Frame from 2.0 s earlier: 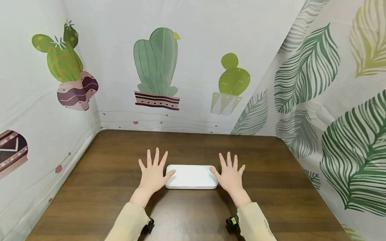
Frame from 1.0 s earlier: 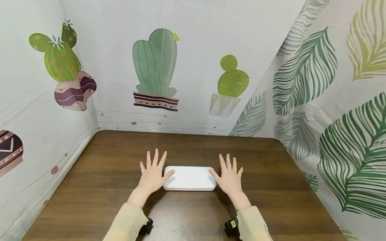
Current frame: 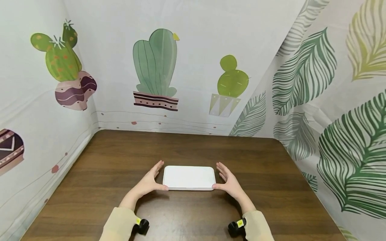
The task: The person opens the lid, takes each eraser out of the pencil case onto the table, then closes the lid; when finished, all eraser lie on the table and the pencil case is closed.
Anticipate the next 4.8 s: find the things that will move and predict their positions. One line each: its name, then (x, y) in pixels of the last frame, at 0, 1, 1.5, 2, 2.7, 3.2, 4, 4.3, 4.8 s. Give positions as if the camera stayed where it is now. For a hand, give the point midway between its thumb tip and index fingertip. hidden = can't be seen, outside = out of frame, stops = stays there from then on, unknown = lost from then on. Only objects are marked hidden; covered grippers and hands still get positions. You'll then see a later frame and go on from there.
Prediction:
white pencil case: (189, 177) (189, 177) (188, 178) (188, 177) (188, 176) (188, 176) (187, 172) (188, 169) (187, 167)
right hand: (216, 174) (210, 177) (209, 177) (210, 177) (212, 176) (212, 175) (212, 163) (211, 160) (209, 163)

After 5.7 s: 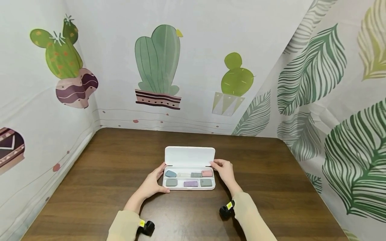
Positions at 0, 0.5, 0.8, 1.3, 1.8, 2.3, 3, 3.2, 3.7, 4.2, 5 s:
blue eraser: (171, 174) (171, 174) (171, 174) (171, 174) (171, 174) (171, 174) (169, 173) (169, 173) (169, 173) (171, 172) (202, 169)
right hand: (212, 163) (214, 161) (203, 163) (185, 166) (174, 171) (171, 173) (170, 173) (170, 174) (170, 174) (171, 171) (203, 168)

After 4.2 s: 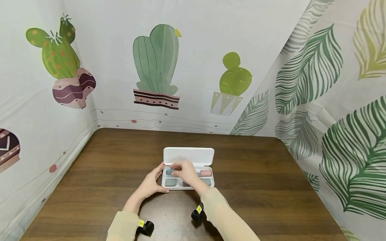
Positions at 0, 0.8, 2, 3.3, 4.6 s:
blue eraser: (169, 172) (201, 168) (218, 173) stops
right hand: (170, 171) (202, 167) (219, 172) (219, 170) (185, 172)

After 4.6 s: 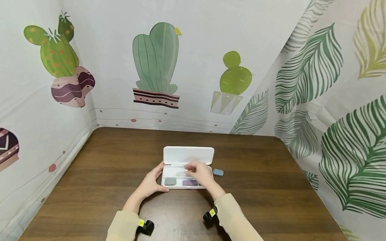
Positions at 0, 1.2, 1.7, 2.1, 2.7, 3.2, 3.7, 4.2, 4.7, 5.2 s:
white eraser: (182, 174) (182, 174) (181, 174) (180, 174) (181, 173) (182, 173) (192, 170) (209, 170) (226, 173) (229, 175)
right hand: (185, 171) (182, 173) (182, 173) (182, 173) (182, 173) (183, 172) (192, 169) (212, 169) (227, 172) (230, 173)

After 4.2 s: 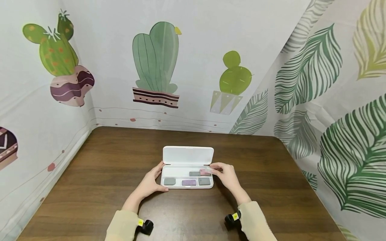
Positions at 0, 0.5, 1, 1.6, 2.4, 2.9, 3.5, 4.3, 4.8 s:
white eraser: (209, 169) (226, 173) stops
right hand: (211, 169) (226, 171) (230, 173) (229, 171) (229, 170) (227, 167) (208, 166) (194, 172) (193, 172)

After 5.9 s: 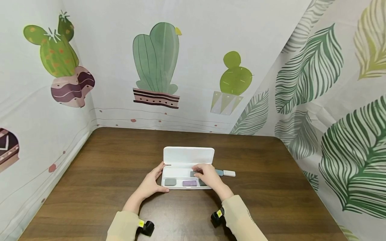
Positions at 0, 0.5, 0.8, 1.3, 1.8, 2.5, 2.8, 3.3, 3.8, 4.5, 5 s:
gray eraser: (194, 174) (193, 174) (194, 174) (210, 169) (232, 169) (240, 175) stops
right hand: (194, 173) (193, 173) (194, 172) (212, 168) (233, 168) (241, 173) (241, 172) (241, 171) (240, 171) (235, 167) (214, 169)

